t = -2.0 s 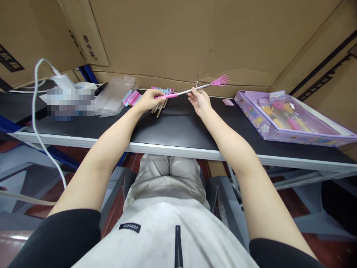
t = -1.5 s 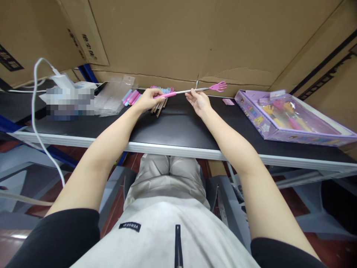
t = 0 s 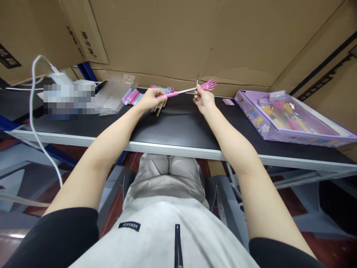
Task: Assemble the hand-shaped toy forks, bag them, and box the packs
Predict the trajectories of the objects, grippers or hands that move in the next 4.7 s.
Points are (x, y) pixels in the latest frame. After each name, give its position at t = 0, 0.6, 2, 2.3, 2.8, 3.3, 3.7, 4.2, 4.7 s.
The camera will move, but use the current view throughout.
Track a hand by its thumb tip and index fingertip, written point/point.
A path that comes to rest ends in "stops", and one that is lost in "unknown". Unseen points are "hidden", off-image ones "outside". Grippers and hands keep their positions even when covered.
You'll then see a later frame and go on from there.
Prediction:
pink hand-shaped telescopic toy fork: (185, 91) (183, 93) (186, 93) (190, 95) (195, 104) stops
left hand: (169, 100)/(164, 100) (168, 101)/(164, 101) (176, 101)/(172, 104) (180, 109)/(177, 109) (173, 108)/(173, 110) (173, 108)/(173, 110) (173, 109)/(172, 111) (173, 109)/(172, 111) (172, 114)/(177, 110)
right hand: (192, 81)/(197, 90) (187, 85)/(193, 94) (176, 97)/(177, 100) (182, 101)/(182, 101) (193, 103)/(192, 111) (191, 105)/(193, 107) (191, 105)/(193, 105) (194, 101)/(196, 103) (202, 107)/(199, 105)

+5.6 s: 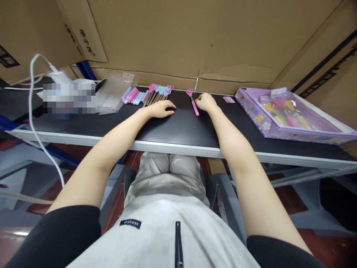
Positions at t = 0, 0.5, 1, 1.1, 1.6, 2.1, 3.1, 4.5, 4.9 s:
pink hand-shaped telescopic toy fork: (193, 102) (193, 103) (194, 100) (194, 99) (189, 92) (186, 91) (181, 88) (176, 81) (184, 83)
left hand: (173, 113)/(177, 109) (172, 112)/(176, 109) (172, 110)/(175, 108) (172, 110)/(176, 108) (177, 102)/(175, 103) (169, 99)/(168, 103) (165, 94)/(162, 97) (150, 83)/(147, 87) (138, 86)/(138, 89)
right hand: (196, 102)/(196, 102) (191, 106)/(193, 104) (193, 102)/(193, 101) (192, 101)/(192, 99) (178, 92)/(181, 94) (191, 75)/(188, 88) (196, 80)/(195, 85) (208, 66)/(203, 78) (233, 75)/(229, 81)

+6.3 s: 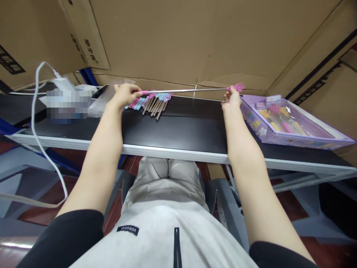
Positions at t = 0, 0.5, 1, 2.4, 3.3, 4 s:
pink hand-shaped telescopic toy fork: (185, 90) (177, 94) (180, 101) (201, 109) (207, 107) (207, 107)
long clear plastic bag: (110, 97) (110, 97) (110, 97) (110, 97) (118, 96) (116, 96)
left hand: (140, 93)/(140, 95) (165, 99)/(162, 104) (178, 109)/(170, 113) (203, 109)/(200, 107) (122, 91)/(119, 89) (133, 105)/(121, 99)
right hand: (233, 85)/(229, 89) (184, 89)/(185, 94) (183, 83)/(189, 93) (212, 98)/(210, 98) (201, 110)/(200, 106) (199, 106)/(199, 103)

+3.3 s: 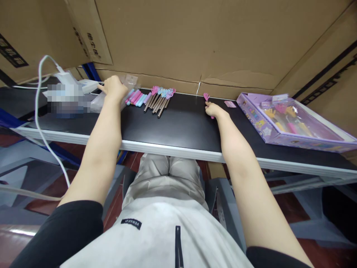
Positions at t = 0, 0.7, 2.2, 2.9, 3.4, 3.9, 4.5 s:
long clear plastic bag: (119, 92) (118, 92) (165, 94) (173, 80) (164, 92) (163, 94) (161, 92)
left hand: (124, 88)/(122, 86) (135, 102)/(124, 96) (167, 87)/(165, 83) (172, 96)/(170, 73) (155, 91)/(163, 87) (154, 95)/(167, 89) (153, 94)/(166, 85)
right hand: (204, 109)/(203, 105) (201, 105)/(202, 102) (164, 113)/(164, 89) (179, 81)/(173, 83) (185, 91)/(185, 95) (187, 95)/(189, 95) (185, 100)/(186, 100)

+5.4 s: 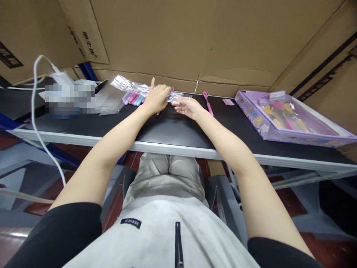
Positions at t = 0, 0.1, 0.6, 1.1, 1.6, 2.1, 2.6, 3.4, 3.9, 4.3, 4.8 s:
pink hand-shaped telescopic toy fork: (208, 103) (208, 103) (208, 103) (208, 103) (208, 103) (208, 103) (208, 103) (210, 104) (202, 90) (198, 96) (187, 97)
left hand: (166, 100)/(173, 92) (165, 98)/(173, 93) (163, 97)/(168, 98) (164, 100)/(167, 101) (165, 105)/(169, 100) (161, 103)/(166, 99) (154, 101)/(157, 98) (149, 99)/(150, 97) (147, 99)/(149, 97) (147, 98)/(148, 96) (150, 99)/(151, 98)
right hand: (175, 100)/(175, 99) (174, 100)/(174, 99) (173, 100)/(174, 101) (171, 102)/(175, 88) (174, 99)/(168, 95) (174, 99)/(169, 96) (178, 96)/(172, 93) (209, 110)/(213, 106) (211, 94)/(213, 92) (206, 99)/(210, 96) (196, 100)/(198, 97)

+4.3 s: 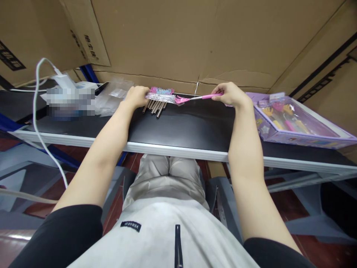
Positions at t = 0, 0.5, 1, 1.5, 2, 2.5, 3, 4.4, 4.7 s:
pink hand-shaped telescopic toy fork: (198, 98) (187, 99) (176, 100) (167, 100) (165, 101) (167, 97) (167, 98) stops
long clear plastic bag: (147, 97) (151, 97) (152, 99) (152, 100) (151, 99) (151, 95) (151, 95) (159, 97) (159, 96)
left hand: (147, 100)/(149, 98) (150, 100)/(151, 100) (154, 103)/(154, 102) (155, 103)/(156, 102) (153, 103)/(157, 102) (155, 100)/(158, 93) (148, 100)/(150, 93) (151, 101)/(150, 95) (150, 101)/(149, 96)
right hand: (206, 101)/(210, 98) (196, 101)/(198, 99) (187, 104)/(190, 101) (183, 106)/(187, 100) (180, 106)/(184, 101) (182, 105)/(185, 99) (181, 106)/(185, 100) (187, 102)/(193, 96) (185, 100)/(191, 97)

